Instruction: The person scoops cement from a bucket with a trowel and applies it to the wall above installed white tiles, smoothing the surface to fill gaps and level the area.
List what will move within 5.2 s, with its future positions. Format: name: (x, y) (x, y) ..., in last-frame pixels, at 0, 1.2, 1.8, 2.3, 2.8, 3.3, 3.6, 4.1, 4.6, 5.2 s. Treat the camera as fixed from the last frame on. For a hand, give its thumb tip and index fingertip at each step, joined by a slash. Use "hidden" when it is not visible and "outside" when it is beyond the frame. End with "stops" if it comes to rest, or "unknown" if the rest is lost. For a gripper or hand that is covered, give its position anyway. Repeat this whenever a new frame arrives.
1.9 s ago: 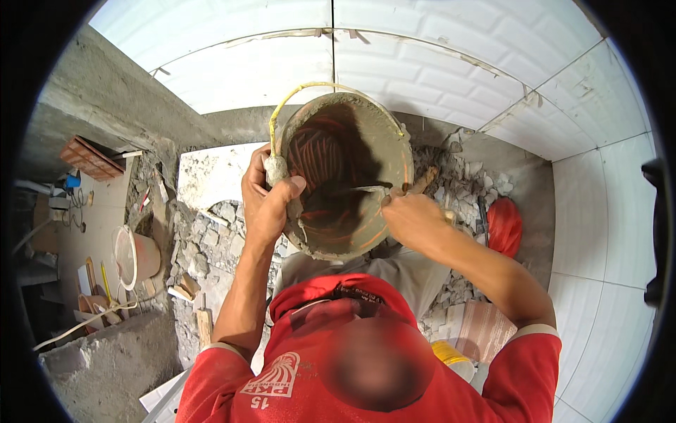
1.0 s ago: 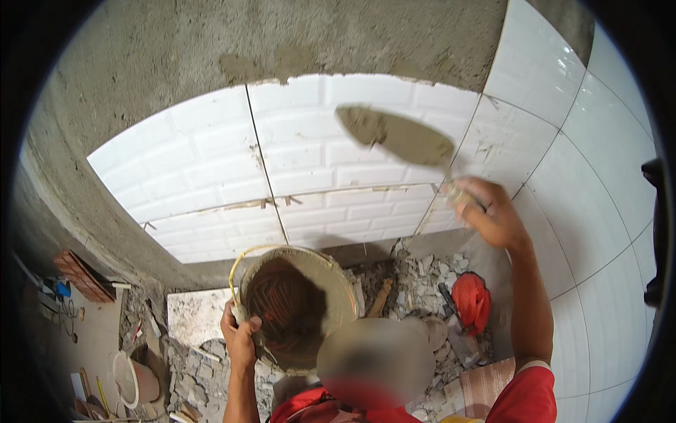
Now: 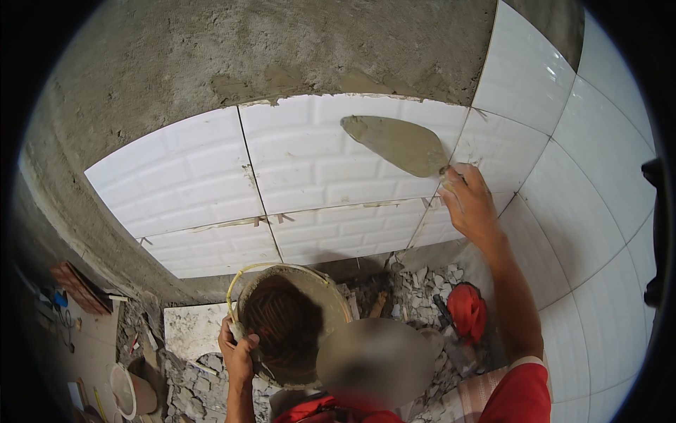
wooden-handled trowel: (409, 147) (427, 90) (413, 94) (423, 96) (400, 108) (417, 140) (429, 104) (428, 93) (435, 66) (430, 96)
right hand: (443, 192)/(446, 169) (477, 123)/(481, 120) (454, 134)/(458, 126) (470, 137)/(473, 132) (413, 151)/(423, 137) (435, 179)/(443, 172) (462, 149)/(467, 140) (472, 122)/(483, 123) (492, 92)/(505, 95) (470, 130)/(479, 129)

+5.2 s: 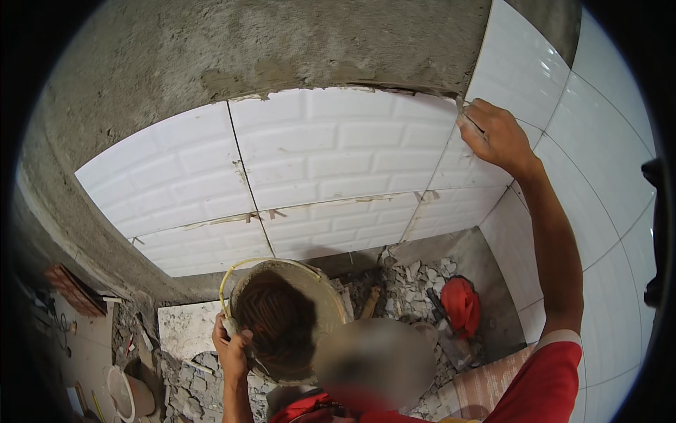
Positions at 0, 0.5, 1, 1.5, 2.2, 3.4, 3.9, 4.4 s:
wooden-handled trowel: (423, 90) (417, 73) (399, 73) (325, 312) (312, 343) (470, 116) (448, 134) (478, 126)
left hand: (246, 334)/(238, 312) (252, 337)/(243, 312) (249, 334)/(241, 311) (256, 330)/(247, 311) (260, 334)/(246, 313) (252, 326)/(244, 307) (240, 325)/(234, 307) (242, 327)/(234, 305)
right hand: (464, 124)/(472, 123) (467, 111)/(474, 111) (456, 104)/(460, 97) (355, 323)/(364, 314) (339, 346)/(349, 345) (471, 163)/(481, 151) (443, 175)/(455, 165) (489, 178)/(496, 169)

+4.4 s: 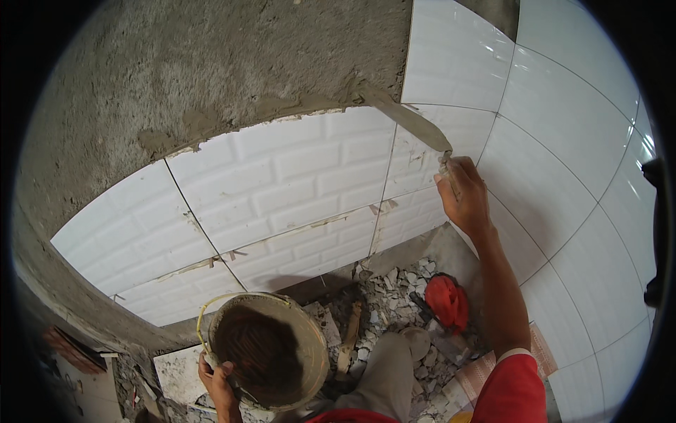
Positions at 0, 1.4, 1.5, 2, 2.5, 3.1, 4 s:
wooden-handled trowel: (419, 127) (434, 122) (438, 116) (447, 115) (407, 161) (410, 146) (284, 131)
right hand: (440, 178)/(446, 166) (463, 174)/(474, 170) (470, 164)/(482, 160) (472, 165)/(477, 181) (414, 207)/(398, 205) (418, 196)/(398, 196) (327, 186)/(331, 167)

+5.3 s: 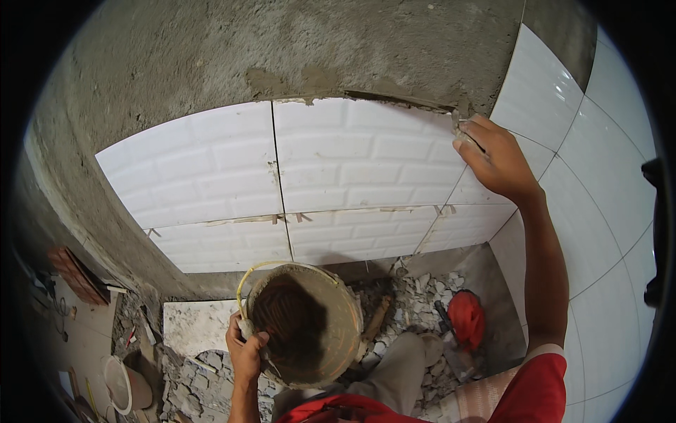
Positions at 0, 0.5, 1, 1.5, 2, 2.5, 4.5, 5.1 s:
wooden-handled trowel: (417, 104) (427, 102) (485, 110) (503, 123) (530, 143) (519, 128) (509, 141) (506, 109)
left hand: (263, 338)/(255, 314) (260, 335)/(253, 314) (261, 330)/(253, 313) (262, 330)/(255, 311) (254, 331)/(243, 306) (256, 335)/(250, 313) (260, 335)/(252, 311) (266, 332)/(257, 311)
right hand: (461, 144)/(465, 136) (475, 140)/(479, 136) (518, 149)/(521, 148) (534, 161)/(539, 161) (548, 176)/(558, 199) (537, 156)/(553, 169) (525, 183)/(534, 190) (537, 140)/(539, 134)

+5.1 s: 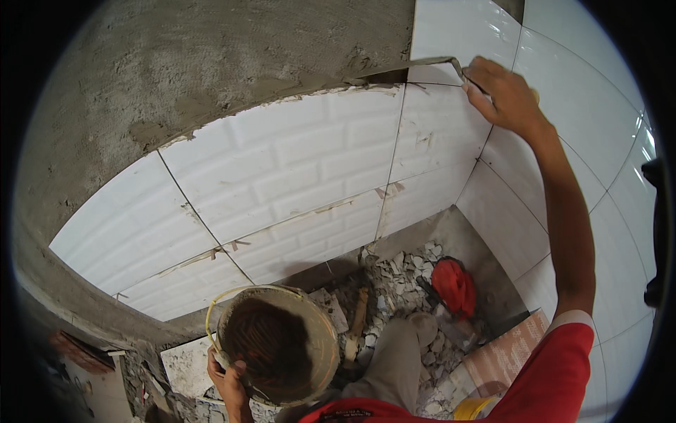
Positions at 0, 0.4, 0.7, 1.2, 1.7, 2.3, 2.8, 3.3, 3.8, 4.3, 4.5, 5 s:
wooden-handled trowel: (425, 62) (423, 64) (410, 71) (188, 139) (175, 173) (156, 143) (149, 146) (148, 145) (221, 114) (436, 61) (409, 56) (381, 62)
right hand: (470, 87)/(472, 79) (475, 84)/(479, 81) (470, 99)/(477, 98) (235, 181)/(244, 159) (214, 209)/(221, 195) (196, 161)/(216, 142) (191, 157)/(220, 140) (185, 161)/(210, 145) (275, 144)/(298, 135) (480, 95)/(492, 103) (454, 90)/(463, 97) (424, 86)/(429, 85)

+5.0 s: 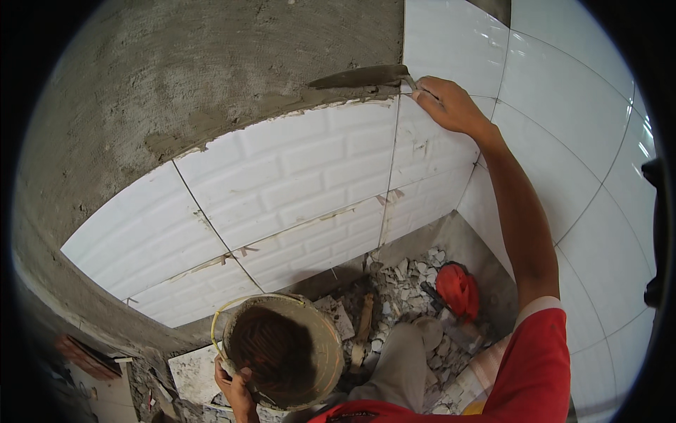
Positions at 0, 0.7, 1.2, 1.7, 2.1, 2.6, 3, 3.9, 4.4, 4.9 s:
wooden-handled trowel: (375, 76) (380, 86) (390, 71) (387, 84) (421, 90) (392, 140) (239, 210) (336, 90) (231, 217) (306, 341)
right hand: (416, 96)/(421, 95) (424, 102)/(425, 100) (431, 98)/(437, 100) (427, 105)/(433, 106) (442, 127)/(444, 135) (399, 180)/(389, 191) (281, 240)/(297, 251) (381, 108)/(398, 100) (289, 224)/(304, 206) (343, 347)/(337, 337)

